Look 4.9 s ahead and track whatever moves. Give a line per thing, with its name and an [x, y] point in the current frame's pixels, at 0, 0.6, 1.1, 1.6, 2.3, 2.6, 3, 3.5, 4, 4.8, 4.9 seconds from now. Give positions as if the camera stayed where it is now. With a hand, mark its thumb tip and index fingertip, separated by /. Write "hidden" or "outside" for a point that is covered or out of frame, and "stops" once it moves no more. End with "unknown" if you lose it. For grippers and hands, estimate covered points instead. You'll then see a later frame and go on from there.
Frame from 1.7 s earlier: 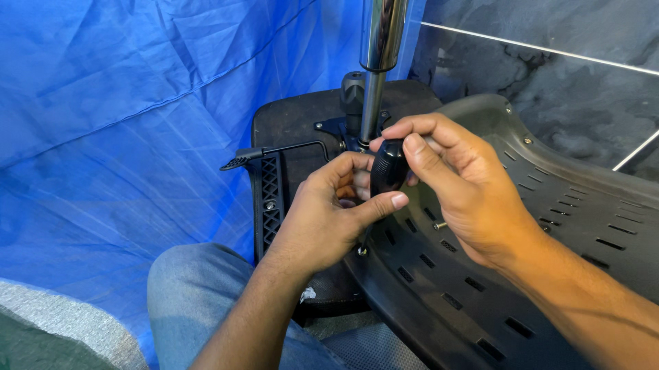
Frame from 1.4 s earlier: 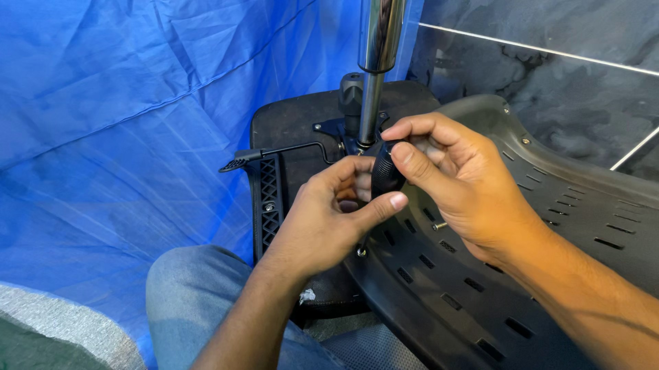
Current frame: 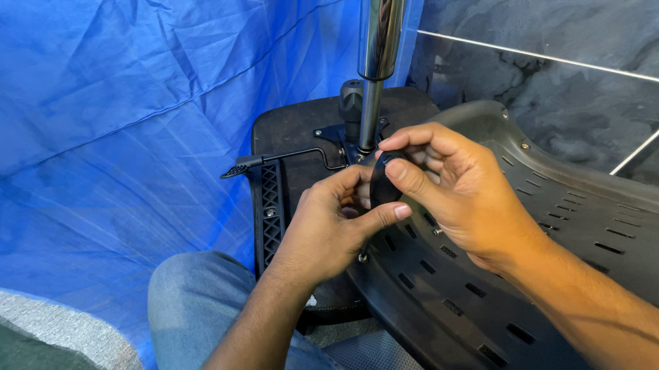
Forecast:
left hand: [408, 212]/[387, 200] [392, 205]/[392, 182] [399, 210]/[383, 188] [392, 207]/[393, 185] [392, 206]/[392, 177] [389, 210]/[386, 188] [394, 210]/[383, 189] [392, 209]/[384, 190] [395, 208]/[394, 175] [395, 211]/[386, 184] [391, 211]/[388, 179]
right hand: [393, 170]/[383, 149] [402, 161]/[382, 141] [394, 167]/[382, 144] [397, 161]/[381, 136] [397, 160]/[384, 142] [400, 159]/[387, 134] [395, 161]/[387, 141] [400, 157]/[391, 130] [397, 161]/[384, 141] stops

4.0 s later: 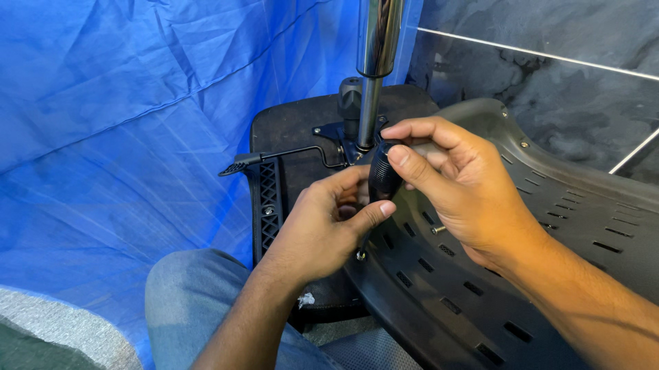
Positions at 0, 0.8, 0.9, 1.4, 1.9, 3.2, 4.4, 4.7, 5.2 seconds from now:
left hand: [396, 207]/[395, 173] [395, 209]/[387, 183] [392, 210]/[389, 178] [398, 210]/[388, 186] [390, 209]/[389, 169] [392, 211]/[386, 187] [399, 212]/[385, 185] [390, 208]/[390, 171] [396, 212]/[383, 189]

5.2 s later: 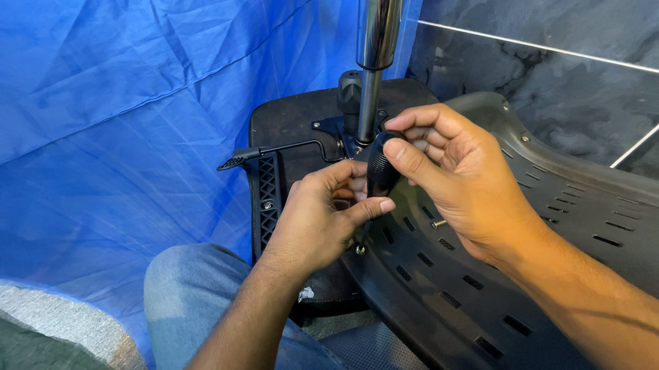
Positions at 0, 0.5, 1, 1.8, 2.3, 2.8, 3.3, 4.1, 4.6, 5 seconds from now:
left hand: [393, 205]/[380, 182] [389, 204]/[388, 172] [392, 207]/[384, 182] [395, 205]/[382, 181] [387, 197]/[389, 165] [389, 207]/[378, 184] [396, 202]/[379, 183] [397, 208]/[368, 197] [387, 208]/[387, 184] [394, 210]/[375, 189]

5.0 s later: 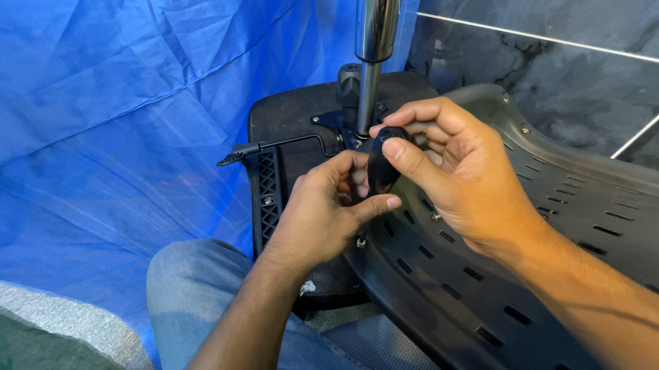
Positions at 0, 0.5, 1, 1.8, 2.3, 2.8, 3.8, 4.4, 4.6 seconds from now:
left hand: [395, 205]/[376, 185] [394, 198]/[389, 176] [396, 196]/[391, 162] [395, 203]/[387, 168] [396, 200]/[382, 181] [395, 199]/[393, 161] [394, 197]/[391, 155] [396, 197]/[390, 162] [393, 197]/[390, 170]
right hand: [393, 148]/[388, 122] [402, 146]/[382, 120] stops

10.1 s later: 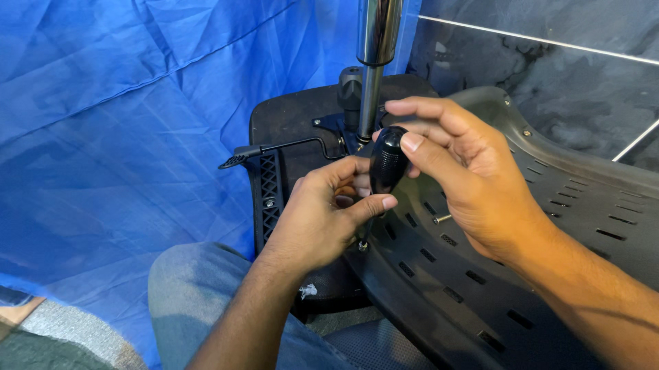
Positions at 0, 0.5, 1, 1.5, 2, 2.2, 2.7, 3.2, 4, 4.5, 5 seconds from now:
left hand: [392, 203]/[388, 179] [396, 199]/[396, 166] [395, 203]/[374, 182] [393, 200]/[388, 174] [396, 200]/[394, 166] [393, 201]/[385, 175] [395, 202]/[375, 180] [397, 203]/[385, 182] [390, 203]/[387, 173] [397, 208]/[377, 186] [393, 204]/[387, 181]
right hand: [410, 142]/[390, 115] [408, 142]/[387, 125] [401, 145]/[393, 122] [409, 139]/[388, 125] [407, 140]/[386, 122] [409, 139]/[397, 110] [404, 146]/[391, 127] [408, 142]/[390, 122] [414, 137]/[391, 117] [407, 145]/[385, 131] [411, 139]/[392, 118]

